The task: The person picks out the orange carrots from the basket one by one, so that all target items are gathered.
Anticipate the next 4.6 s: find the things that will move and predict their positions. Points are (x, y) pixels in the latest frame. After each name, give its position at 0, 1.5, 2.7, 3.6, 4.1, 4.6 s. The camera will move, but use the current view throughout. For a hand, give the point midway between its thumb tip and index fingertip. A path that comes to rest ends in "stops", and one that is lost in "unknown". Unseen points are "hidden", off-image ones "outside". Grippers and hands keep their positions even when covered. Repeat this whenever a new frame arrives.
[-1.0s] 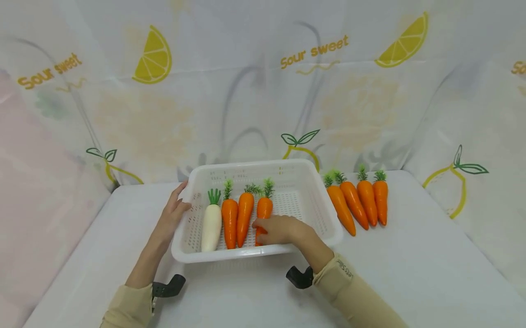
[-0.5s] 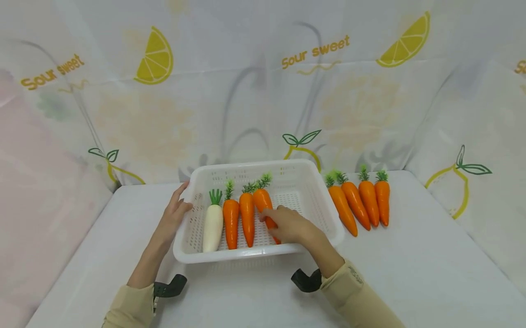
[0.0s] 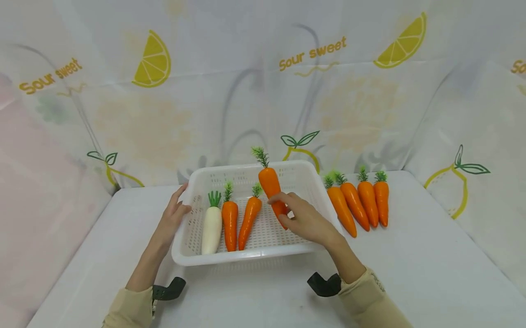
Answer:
orange toy carrot: (274, 193) (361, 161) (403, 195) (392, 200) stops
right hand: (270, 211) (354, 173) (397, 200) (395, 203) (402, 195) (362, 173)

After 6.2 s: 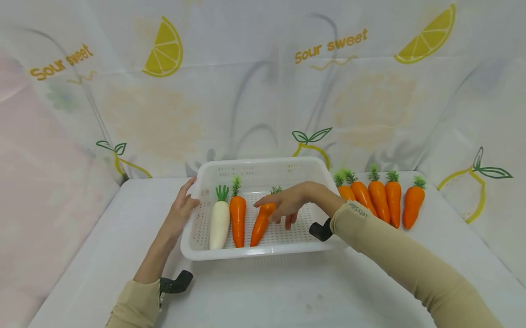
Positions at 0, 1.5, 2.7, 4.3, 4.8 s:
orange toy carrot: (262, 220) (291, 160) (388, 172) hidden (429, 213)
right hand: (258, 216) (282, 169) (376, 177) unknown

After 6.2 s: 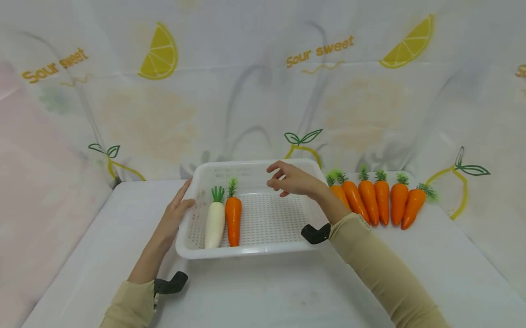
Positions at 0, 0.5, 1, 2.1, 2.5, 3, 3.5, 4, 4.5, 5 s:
orange toy carrot: (233, 219) (233, 219) (233, 220) (241, 214) (269, 188) (323, 187) (352, 194) (376, 205) (407, 213) (423, 222)
right hand: (262, 179) (233, 190) (231, 201) (227, 199) (259, 169) (317, 164) (349, 168) (376, 182) (407, 194) (430, 208)

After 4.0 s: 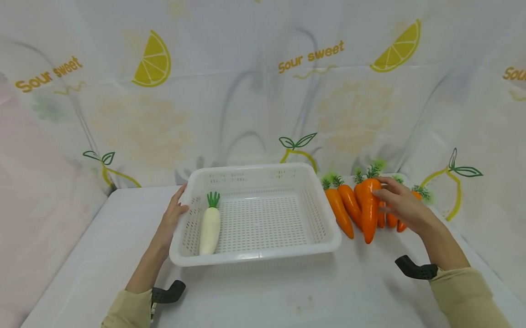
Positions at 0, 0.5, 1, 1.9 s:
orange toy carrot: (370, 208) (401, 215) (418, 224) hidden
right hand: (370, 184) (401, 196) (425, 210) unknown

